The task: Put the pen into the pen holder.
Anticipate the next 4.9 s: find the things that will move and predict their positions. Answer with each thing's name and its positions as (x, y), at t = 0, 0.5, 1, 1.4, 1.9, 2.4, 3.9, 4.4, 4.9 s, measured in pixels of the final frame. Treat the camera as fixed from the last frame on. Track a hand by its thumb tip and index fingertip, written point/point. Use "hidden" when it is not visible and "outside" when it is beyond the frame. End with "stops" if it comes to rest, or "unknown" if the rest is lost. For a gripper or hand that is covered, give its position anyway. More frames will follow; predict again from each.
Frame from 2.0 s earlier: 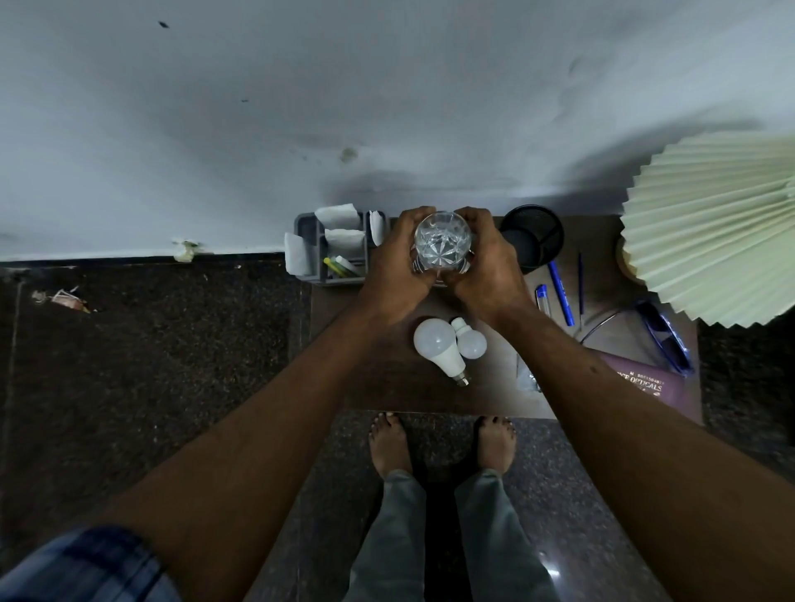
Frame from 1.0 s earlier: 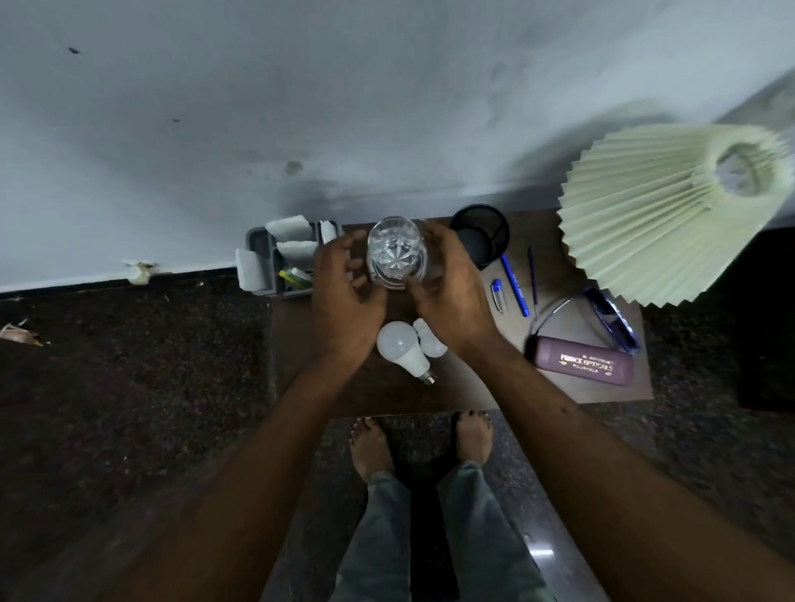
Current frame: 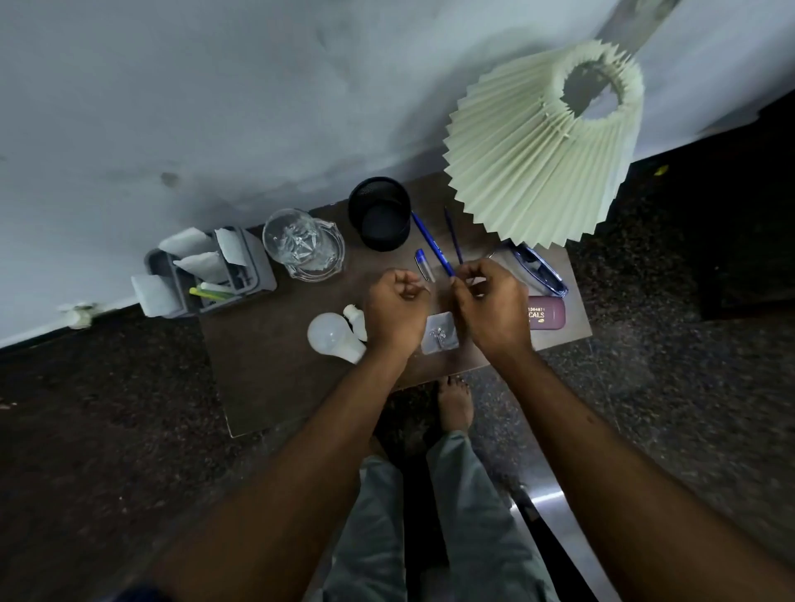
blue ballpoint pen: (432, 245) (428, 234) (425, 236) (424, 259) (423, 298) (417, 299) (435, 312) (379, 201) (368, 203)
blue and clear pen cap: (424, 263) (421, 256) (420, 257) (408, 274) (374, 279) (372, 277) (420, 278) (389, 153) (366, 167)
left hand: (421, 291)/(421, 280) (424, 256)/(411, 262) (421, 269)/(422, 270) (418, 284)/(405, 278) (384, 286)/(382, 282) (380, 281)/(376, 278) (434, 295)/(414, 287) (381, 180)/(376, 161) (367, 177)/(364, 162)
right hand: (457, 280)/(457, 276) (440, 251)/(446, 253) (448, 257)/(441, 257) (435, 286)/(432, 284) (452, 315)/(440, 314) (450, 316)/(437, 314) (405, 260)/(420, 317) (379, 207)/(368, 203) (372, 188)/(378, 192)

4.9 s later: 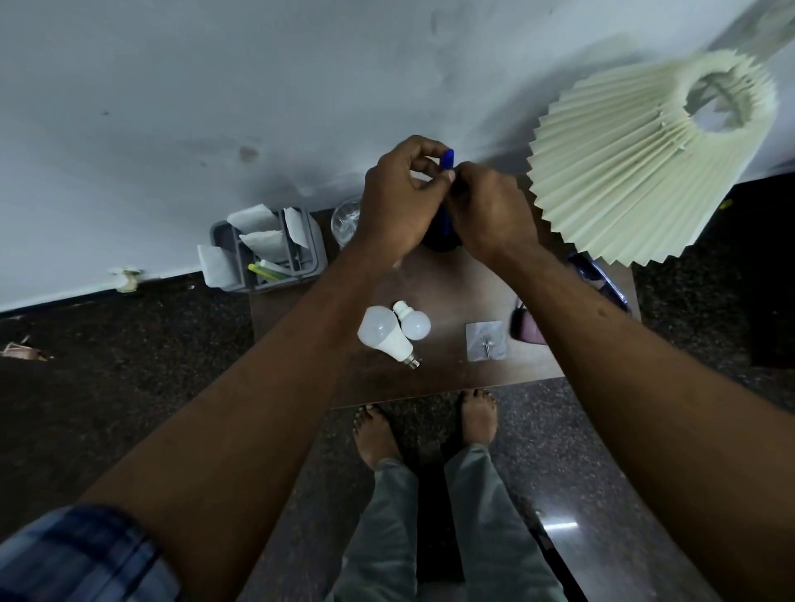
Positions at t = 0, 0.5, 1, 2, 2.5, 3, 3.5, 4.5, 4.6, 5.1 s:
thin dark blue pencil: (514, 239) (514, 239) (514, 239) (502, 238) (477, 267) (467, 205) (458, 188) (449, 197) stops
left hand: (450, 172)/(449, 157) (434, 171)/(435, 164) (456, 195)/(467, 185) (481, 290)/(484, 283) (465, 293)/(475, 286) (451, 269)/(463, 263) (439, 268)/(450, 260) (443, 335)/(453, 329) (441, 346)/(451, 338) (417, 432)/(423, 428)
right hand: (449, 184)/(452, 190) (454, 203)/(449, 195) (511, 253)/(507, 252) (516, 244)/(528, 240) (478, 261)/(479, 252) (469, 206)/(472, 198) (459, 191)/(462, 187) (445, 281)/(447, 284) (450, 296)/(450, 300) (466, 406)/(464, 419)

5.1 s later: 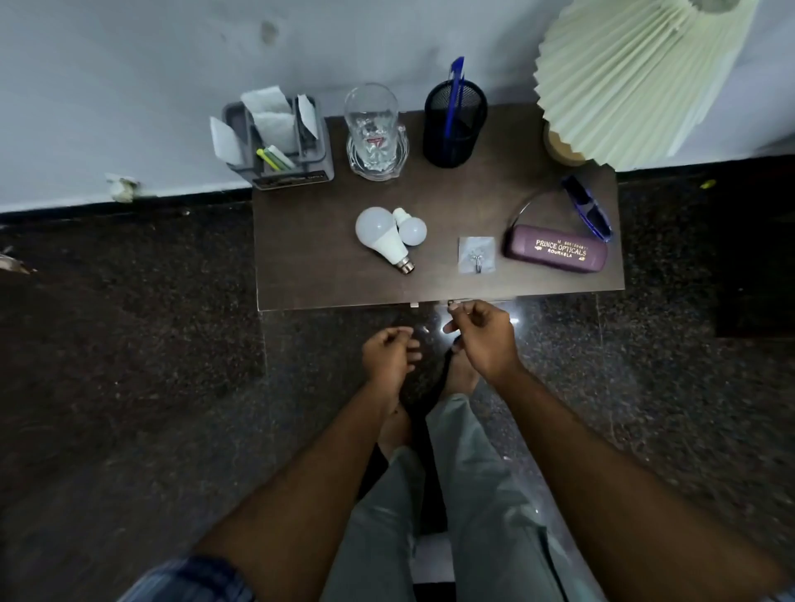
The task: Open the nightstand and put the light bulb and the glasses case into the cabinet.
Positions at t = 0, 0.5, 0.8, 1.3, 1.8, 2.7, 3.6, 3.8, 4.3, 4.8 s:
dark brown cabinet door: hidden (349, 311) (347, 313) (360, 329) (354, 373) (284, 387) (278, 352) stops
dark brown cabinet door: hidden (523, 302) (517, 305) (517, 319) (522, 355) (587, 362) (598, 347) stops
large white light bulb: (381, 236) (381, 236) (381, 236) (381, 236) (381, 236) (381, 236) (381, 236) (381, 231) (378, 248) (376, 333)
left hand: (405, 334)/(410, 331) (412, 307)/(414, 309) (409, 304)/(419, 310) (410, 312)/(423, 328) (417, 371)/(403, 379) (299, 447)/(277, 426) (371, 279)/(349, 257) (374, 250)/(342, 219) (364, 253)/(348, 233) (364, 343)/(351, 338)
right hand: (453, 306)/(451, 316) (456, 300)/(455, 306) (455, 302)/(448, 314) (454, 307)/(448, 324) (457, 360)/(462, 373) (575, 435)/(583, 451) (402, 304)/(422, 283) (398, 285)/(421, 266) (405, 294)/(409, 288) (406, 361)/(411, 347)

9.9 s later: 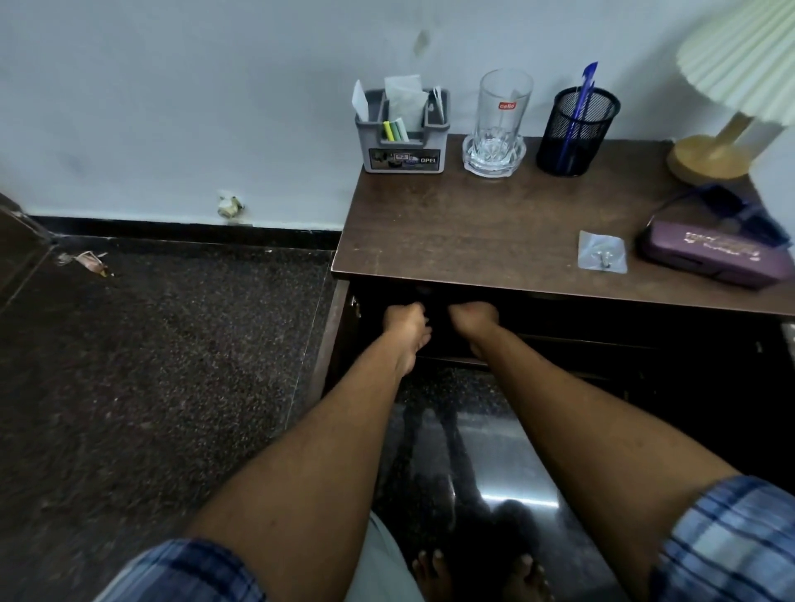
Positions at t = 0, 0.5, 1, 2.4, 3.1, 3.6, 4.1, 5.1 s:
square adhesive wall hook: (602, 252) (602, 252) (602, 252) (583, 255) (570, 281) (548, 303) (511, 367) (507, 331)
left hand: (419, 310)/(425, 310) (470, 324)/(481, 331) (508, 329)/(526, 335) (583, 260)/(569, 247) (550, 273)/(561, 269) (535, 304)/(535, 300) (496, 353)/(508, 362) (492, 338)/(496, 340)

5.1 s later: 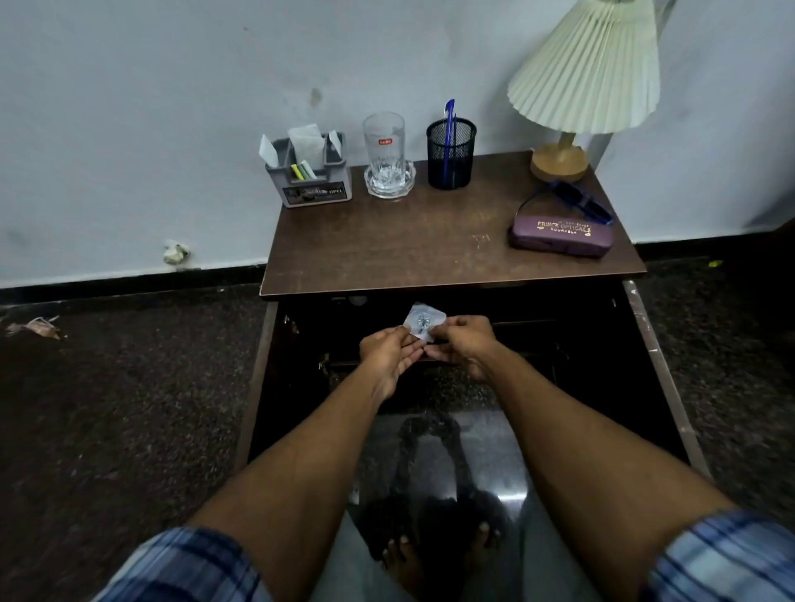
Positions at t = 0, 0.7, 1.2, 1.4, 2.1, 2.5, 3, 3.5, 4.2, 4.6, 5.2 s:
blue sunglasses: (581, 201) (581, 201) (581, 201) (581, 201) (581, 201) (581, 201) (576, 194) (551, 169) (414, 266) (410, 284) (417, 285)
left hand: (409, 330)/(412, 331) (401, 314)/(400, 308) (406, 323)/(413, 317) (412, 321)/(417, 314) (463, 320)/(474, 313) (497, 275)/(496, 258) (518, 305)/(497, 276) (459, 272)/(463, 255) (363, 283)/(354, 264) (387, 283)/(386, 272) (397, 289)/(399, 282)
right hand: (430, 334)/(434, 331) (444, 310)/(451, 310) (432, 301)/(437, 301) (429, 308)/(434, 311) (480, 307)/(481, 309) (580, 219)/(584, 214) (583, 214)/(587, 211) (566, 182)/(564, 185) (431, 266)/(430, 268) (428, 281)/(427, 282) (424, 260)/(423, 273)

